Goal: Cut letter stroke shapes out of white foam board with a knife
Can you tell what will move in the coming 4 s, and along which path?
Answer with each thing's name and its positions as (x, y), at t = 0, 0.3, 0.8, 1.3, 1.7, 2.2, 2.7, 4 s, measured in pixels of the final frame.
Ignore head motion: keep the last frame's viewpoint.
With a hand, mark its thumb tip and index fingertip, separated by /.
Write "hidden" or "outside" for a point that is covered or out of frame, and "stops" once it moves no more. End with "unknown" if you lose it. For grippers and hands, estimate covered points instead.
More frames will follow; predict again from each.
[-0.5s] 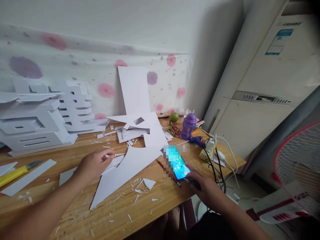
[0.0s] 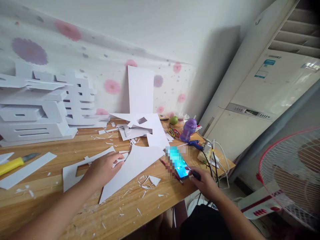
black utility knife: (195, 175) (193, 172) (192, 167) (195, 164) (203, 164) (193, 152) hidden (155, 164)
triangular white foam board: (133, 167) (133, 167) (133, 167) (133, 167) (135, 164) (137, 162) (137, 162) (130, 167)
left hand: (122, 160)/(123, 159) (121, 161)/(123, 160) (122, 162)/(123, 162) (120, 162)/(122, 161) (128, 174)/(128, 157) (126, 184)/(129, 163) (118, 182)/(125, 163) (100, 170)/(105, 159)
right hand: (191, 176)/(186, 172) (191, 175)/(186, 171) (190, 171)/(187, 169) (187, 164)/(189, 166) (197, 151)/(199, 150) (184, 152)/(185, 152) (176, 171)/(180, 154) (155, 171)/(151, 154)

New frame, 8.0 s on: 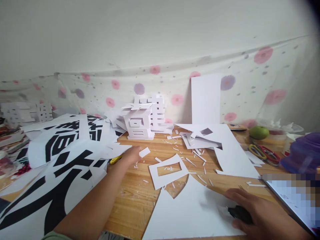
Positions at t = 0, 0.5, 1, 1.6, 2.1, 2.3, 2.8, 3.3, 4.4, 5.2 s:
triangular white foam board: hidden (188, 212) (199, 204) stops
white rectangular foam strip: (145, 153) (159, 150) (166, 151) (169, 152) (169, 152) (170, 154) (177, 157) (181, 161) (183, 164) (184, 161)
bunch of small white foam pieces: (254, 159) (254, 159) (247, 155) (241, 152) (240, 150) (239, 150) (205, 156) (192, 166) (207, 159) (195, 170)
left hand: (144, 154)/(143, 151) (162, 147)/(161, 148) (167, 147)/(165, 149) (174, 154)/(172, 148) (176, 156)/(173, 149) (176, 157)/(173, 152) (178, 156)/(182, 156) (189, 170)/(189, 160) (182, 161)/(188, 164) (189, 166)/(186, 156)

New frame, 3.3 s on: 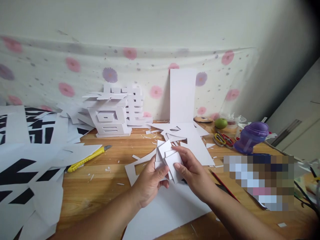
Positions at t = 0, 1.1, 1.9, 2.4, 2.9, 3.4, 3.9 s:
white rectangular foam strip: (161, 157) (162, 161) (164, 157) (174, 166) (162, 147) (130, 129) (102, 79)
bunch of small white foam pieces: (173, 162) (187, 152) (176, 165) (181, 161) (160, 144) (123, 127) (97, 78)
left hand: (170, 166)/(169, 156) (162, 157)/(168, 159) (169, 162)/(165, 151) (178, 174)/(171, 153) (163, 160)/(166, 161) (135, 142)/(134, 142) (135, 147)/(131, 140)
right hand: (175, 162)/(172, 149) (186, 147)/(185, 146) (173, 158)/(173, 155) (177, 153)/(175, 155) (160, 143)/(160, 139) (129, 140)/(133, 135) (106, 89)/(111, 89)

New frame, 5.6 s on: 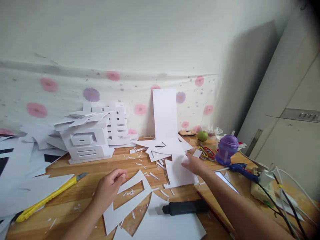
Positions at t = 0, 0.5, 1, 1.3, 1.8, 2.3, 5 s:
black utility knife: (185, 207) (185, 207) (186, 207) (186, 207) (189, 175) (190, 178) (191, 186)
large notched foam board with a small window: (178, 159) (179, 166) (157, 197) (154, 196) (140, 220) outside (134, 215)
left hand: (127, 174)/(127, 175) (128, 173)/(132, 175) (141, 190)/(143, 179) (141, 191)/(140, 187) (119, 234)/(118, 228) outside unknown
right hand: (184, 157)/(185, 154) (184, 160)/(183, 159) (172, 195)/(168, 182) (193, 213)/(183, 191) (193, 186)/(190, 179) (179, 199)/(176, 183) (165, 223)/(158, 201)

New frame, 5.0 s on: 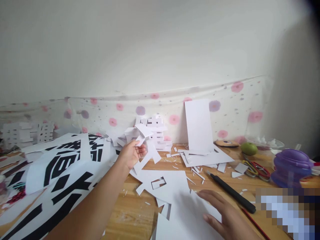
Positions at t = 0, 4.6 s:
right hand: (204, 215)/(197, 197) outside/(182, 222)

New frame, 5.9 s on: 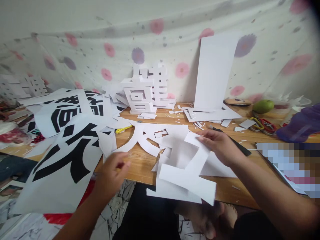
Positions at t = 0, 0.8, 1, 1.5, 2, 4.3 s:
I-shaped foam character cutout: (194, 168) (185, 165) (190, 147) (175, 153) (174, 156) (176, 159)
left hand: (128, 161)/(128, 155) (154, 178)/(158, 165) (153, 175)/(155, 158) (156, 186)/(159, 168) (159, 149)/(163, 143) (157, 143)/(161, 139)
right hand: (198, 138)/(196, 139) (190, 141)/(188, 142) (206, 134)/(207, 135) (188, 169)/(182, 171) (185, 178)/(180, 178) unknown

